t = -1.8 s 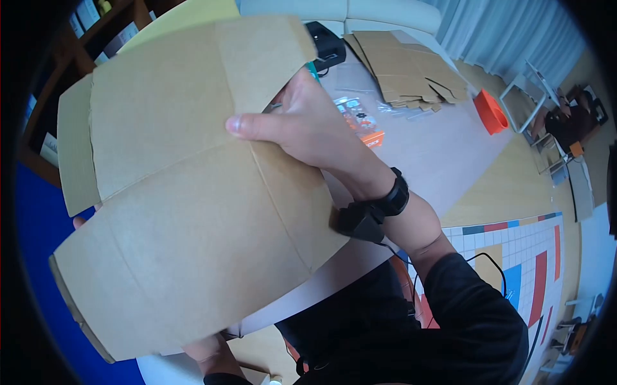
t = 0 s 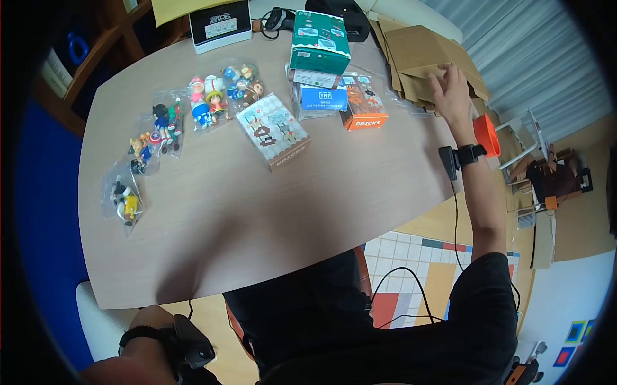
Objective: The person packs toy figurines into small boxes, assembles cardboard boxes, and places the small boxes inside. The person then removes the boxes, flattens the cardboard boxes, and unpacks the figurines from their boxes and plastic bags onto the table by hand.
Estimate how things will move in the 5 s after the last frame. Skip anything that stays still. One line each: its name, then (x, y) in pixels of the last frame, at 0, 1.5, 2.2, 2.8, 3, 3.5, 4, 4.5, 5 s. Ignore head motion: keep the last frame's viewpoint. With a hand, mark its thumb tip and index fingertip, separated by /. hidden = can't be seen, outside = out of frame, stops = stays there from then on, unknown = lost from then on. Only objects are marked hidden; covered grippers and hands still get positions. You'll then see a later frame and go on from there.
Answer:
flattened cardboard box: (432, 60) (406, 50) stops
clear plastic bag: (123, 195) (161, 122) (192, 130) (179, 126) (180, 132) (189, 147) (193, 148) (180, 143) (190, 138)
empty clear plastic bag: hidden hidden hidden (242, 173) (251, 192) stops
yellow square figurine: (130, 207) (159, 151) (193, 169) (165, 160) (162, 167) (169, 171) (174, 158) (161, 151) (165, 151)
black and white cat figurine: (121, 191) (158, 113) (196, 129) (176, 124) (176, 136) (194, 150) (202, 147) (189, 145) (192, 131)
left hand: outside (160, 141)/(145, 106) (181, 140)/(196, 118) (157, 132)/(164, 121) (156, 132)/(161, 118) (166, 136)/(171, 122) (160, 130)/(171, 130) (140, 129)/(158, 127) (142, 127)/(162, 129)
right hand: (432, 75)/(440, 64) (195, 159)/(179, 114) (225, 105)/(220, 100) (233, 148)/(216, 119) (219, 117)/(208, 97) (213, 147)/(204, 137) (216, 141)/(218, 138) (213, 149)/(206, 139) (218, 134)/(215, 127)

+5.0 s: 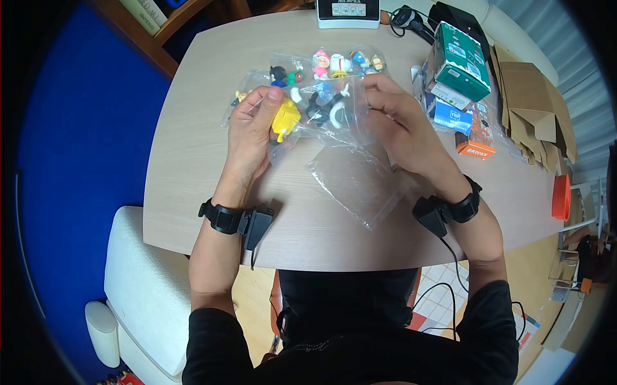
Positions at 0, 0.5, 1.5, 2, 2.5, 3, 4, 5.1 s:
clear plastic bag: (318, 114) (266, 92) (311, 94) (332, 115) (331, 142) (292, 104) (351, 138) (272, 177)
empty clear plastic bag: (358, 185) (358, 185) (358, 185) (358, 185) (358, 185) (358, 185) (358, 185) (273, 186)
yellow square figurine: (285, 118) (241, 97) (281, 99) (308, 112) (320, 143) (358, 113) (349, 98) (349, 98)
black and white cat figurine: (328, 109) (346, 92) (343, 119) stops
left hand: (273, 87)/(291, 95) (221, 77)/(235, 84) (260, 94)/(261, 74) (293, 109)/(289, 89) (311, 125)/(311, 121) (250, 81)/(261, 88) (331, 169)/(315, 122) (277, 234)/(308, 205)
right hand: (360, 122)/(355, 114) (380, 104)/(377, 101) (365, 98)/(347, 94) (349, 121)/(336, 100) (327, 155)/(327, 134) (356, 127)/(355, 114) (402, 85)/(395, 58) (400, 123)/(393, 75)

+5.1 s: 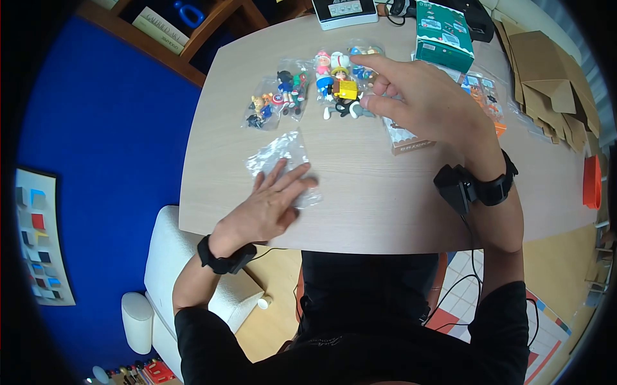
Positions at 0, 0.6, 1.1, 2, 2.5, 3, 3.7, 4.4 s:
clear plastic bag: (281, 164) (219, 135) (234, 105) (231, 111) stops
empty clear plastic bag: (287, 173) (222, 139) (234, 109) hidden hidden (232, 119) stops
clear plastic bag: (261, 108) (261, 108) (261, 108) (258, 100) (252, 87) (306, 110) (275, 91) (295, 90)
orange and cream animal figurine: (260, 103) (260, 103) (260, 103) (254, 93) (241, 86) (316, 105) (353, 66) hidden
black-haired figurine with soccer ball: (258, 117) (258, 117) (258, 117) (256, 109) (238, 110) (306, 124) (276, 108) (302, 107)
left hand: (286, 213)/(313, 187) (230, 161)/(236, 141) (230, 128)/(241, 109) (244, 99)/(243, 102) (227, 99)/(229, 96) (289, 108)/(288, 101) (264, 93)/(265, 91) (283, 119)/(279, 78)
right hand: (373, 102)/(362, 61) (370, 103)/(360, 63) (373, 100)/(358, 63) (521, 178)/(479, 165) (385, 113)/(343, 107) (347, 109)/(335, 101) (352, 84)/(356, 77) (351, 70)/(343, 67)

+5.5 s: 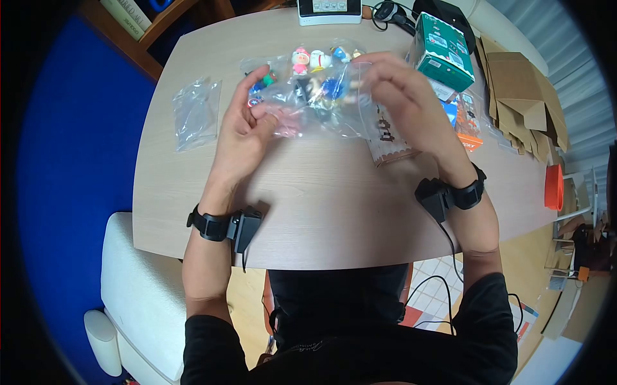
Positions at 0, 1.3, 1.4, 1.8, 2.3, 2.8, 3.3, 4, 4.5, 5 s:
clear plastic bag: (313, 101) (209, 106) (210, 107) (191, 102) (198, 104) (192, 113) stops
clear plastic bag: (264, 86) (264, 86) (264, 86) (264, 86) (264, 86) (264, 85) (271, 76) (318, 96) (327, 98) (286, 89)
green hooded Spider-Man figurine: (271, 82) (271, 82) (271, 82) (271, 82) (271, 82) (270, 81) (272, 84) (331, 109) (346, 108) (357, 95)
black-haired figurine with green base: (256, 85) (256, 85) (256, 85) (256, 85) (256, 85) (257, 83) (266, 66) (324, 93) (322, 93) (302, 92)
Captain America figurine: (259, 103) (259, 103) (259, 103) (259, 103) (259, 103) (262, 98) (244, 74) (295, 96) (301, 102) (268, 85)
left hand: (279, 116)/(271, 71) (213, 121)/(208, 103) (209, 119)/(202, 102) (181, 109)/(169, 91) (220, 116)/(201, 104) (279, 101)/(244, 77) (235, 84)/(239, 68) (283, 119)/(278, 77) (287, 91)/(295, 86) (249, 76)/(258, 79)
right hand: (370, 82)/(363, 80) (356, 90)/(356, 57) (358, 90)/(356, 56) (362, 87)/(360, 53) (360, 88)/(358, 54) (361, 87)/(360, 54) (361, 87)/(353, 68) (338, 118)/(339, 90) (338, 113)/(346, 98) (364, 75)/(367, 87)

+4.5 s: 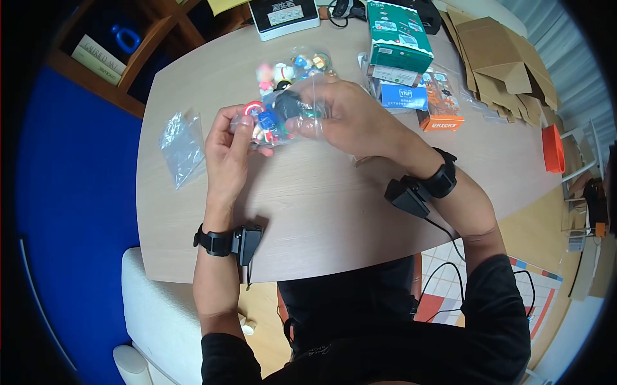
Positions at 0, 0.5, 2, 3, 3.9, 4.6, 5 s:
clear plastic bag: (284, 114) (240, 116) (200, 103) (174, 111) (200, 106) (203, 119) (229, 138)
green hooded Spider-Man figurine: (307, 117) (306, 106) (270, 149) (256, 143) (293, 184) hidden hidden
black-haired figurine with green base: (281, 108) (264, 111) (246, 120) stops
Captain America figurine: (262, 122) (233, 111) (214, 101) (196, 107) (202, 110) (228, 109) (267, 120)
left hand: (245, 116)/(253, 108) (211, 109)/(221, 109) (189, 115)/(197, 107) (169, 123)/(178, 111) (182, 121)/(192, 112) (195, 116)/(206, 108) (233, 117)/(243, 109)
right hand: (293, 127)/(302, 109) (306, 85)/(316, 95) (288, 104)/(270, 90) (268, 161)/(249, 145) (301, 194)/(294, 174) (281, 98)/(272, 86) (273, 137)/(270, 114)

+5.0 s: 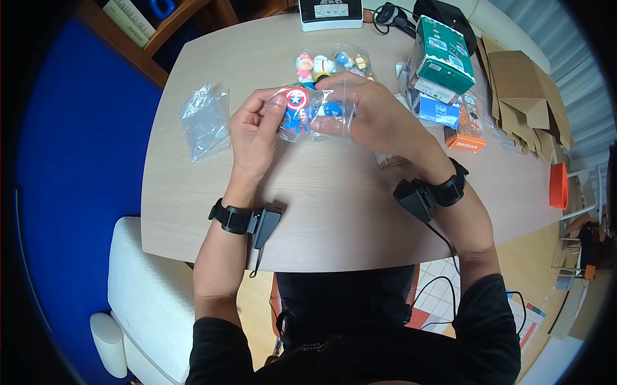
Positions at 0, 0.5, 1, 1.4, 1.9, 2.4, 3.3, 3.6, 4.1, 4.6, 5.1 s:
clear plastic bag: (316, 112) (230, 67) (201, 72) (189, 85) (207, 102) (202, 110) stops
Captain America figurine: (307, 109) (331, 79) (307, 108) (305, 128) (303, 136) (303, 136) (303, 136) (303, 136) (296, 132) (289, 102) (283, 102)
bag of pink, white and straw-hat figurines: (313, 68) (313, 68) (313, 68) (313, 68) (313, 68) (313, 68) (321, 65) (300, 64) (239, 77) (239, 93) (282, 109)
left hand: (280, 97)/(289, 92) (199, 89)/(201, 86) (194, 96)/(176, 92) (181, 102)/(171, 102) (192, 115)/(177, 118) (241, 136)/(218, 118) (321, 69)/(302, 71) (301, 58)/(296, 62) (212, 76)/(216, 74) (212, 93)/(218, 89) (267, 106)/(260, 80)
right hand: (319, 126)/(318, 103) (338, 85)/(343, 88) (333, 104)/(328, 84) (325, 140)/(316, 120) (345, 135)/(333, 105) (377, 92)/(366, 74) (428, 42)/(418, 25) (344, 142)/(327, 114) (318, 169)/(293, 132) (298, 134)/(289, 96) (325, 89)/(314, 62)

